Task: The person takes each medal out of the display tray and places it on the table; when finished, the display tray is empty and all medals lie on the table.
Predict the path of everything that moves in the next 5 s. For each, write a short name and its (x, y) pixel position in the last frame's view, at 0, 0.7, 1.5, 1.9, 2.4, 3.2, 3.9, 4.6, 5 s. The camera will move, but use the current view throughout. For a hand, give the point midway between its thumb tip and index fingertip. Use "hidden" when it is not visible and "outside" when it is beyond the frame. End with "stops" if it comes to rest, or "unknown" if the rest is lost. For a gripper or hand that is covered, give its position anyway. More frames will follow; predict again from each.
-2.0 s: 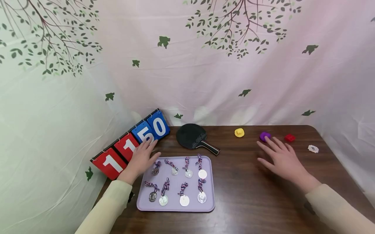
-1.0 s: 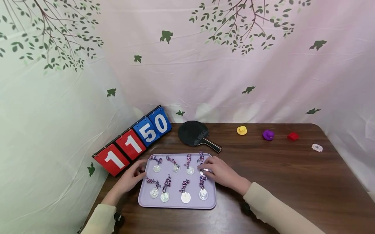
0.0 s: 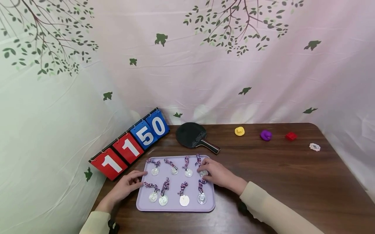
silver medal with striped ribbon: (203, 172) (213, 167) (240, 164) stops
silver medal with striped ribbon: (202, 198) (202, 198) (202, 198) (202, 198) (202, 198) (200, 197) (200, 198) (215, 179) (245, 162)
right hand: (203, 177) (214, 169) (241, 167) (234, 169) (200, 201) (201, 201) (200, 200) (217, 182) (248, 165)

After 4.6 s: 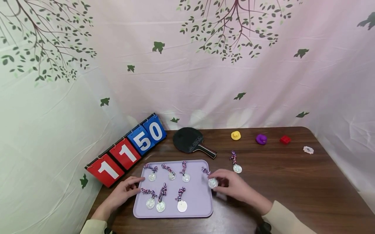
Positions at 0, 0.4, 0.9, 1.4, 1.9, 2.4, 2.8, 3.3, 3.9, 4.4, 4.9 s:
silver medal with striped ribbon: (212, 182) (241, 165) (252, 167) stops
silver medal with striped ribbon: (186, 177) (186, 177) (186, 177) (186, 177) (186, 177) (186, 177) (186, 177) (185, 177) (186, 178) (211, 169) (257, 161)
right hand: (215, 186) (244, 167) (254, 168) (255, 168) (245, 168) (195, 179) (184, 181) (185, 182) (187, 181) (213, 173) (259, 162)

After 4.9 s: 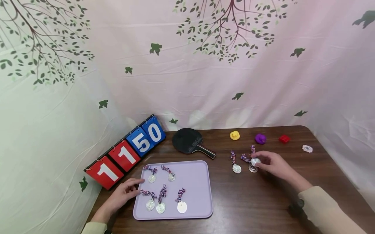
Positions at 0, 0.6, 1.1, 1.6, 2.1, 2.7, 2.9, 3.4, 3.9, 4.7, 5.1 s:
silver medal with striped ribbon: (255, 161) (266, 167) stops
silver medal with striped ribbon: (182, 206) (182, 206) (182, 206) (182, 206) (182, 206) (181, 207) (182, 207) (186, 204) (210, 185) (281, 165) (281, 167)
right hand: (258, 162) (270, 168) (256, 167) (206, 187) (181, 211) (181, 211) (182, 212) (186, 209) (212, 188) (282, 167) (284, 170)

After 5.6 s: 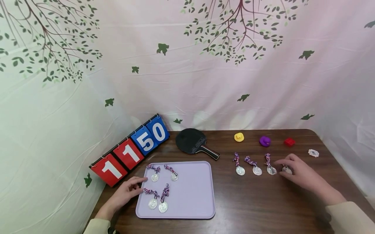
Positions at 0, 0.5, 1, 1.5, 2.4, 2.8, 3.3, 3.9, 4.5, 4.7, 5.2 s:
silver medal with striped ribbon: (174, 176) (174, 176) (174, 176) (174, 177) (174, 178) (189, 184) (226, 189) (243, 197) stops
right hand: (282, 170) (220, 175) (181, 183) (174, 182) (175, 182) (190, 187) (228, 193) (245, 200) (221, 196) (200, 200) (165, 206)

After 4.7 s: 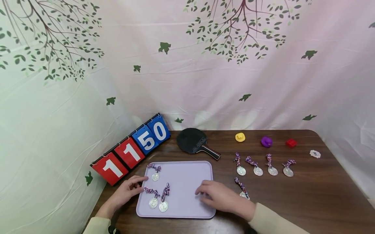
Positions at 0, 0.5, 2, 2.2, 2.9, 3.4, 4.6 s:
silver medal with striped ribbon: (163, 205) (163, 205) (181, 203) (193, 199) (254, 188) (263, 192) (262, 191)
right hand: (201, 200) (165, 206) (182, 206) (196, 201) (256, 191) (265, 193) (197, 191)

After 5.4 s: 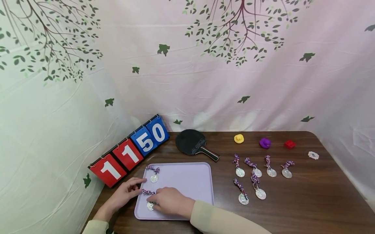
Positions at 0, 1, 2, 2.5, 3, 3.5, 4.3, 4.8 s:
silver medal with striped ribbon: (151, 205) (153, 207) (207, 195) (252, 188) (279, 192) stops
right hand: (151, 207) (154, 210) (209, 195) (256, 187) (284, 192) (283, 195) (230, 181) (179, 182)

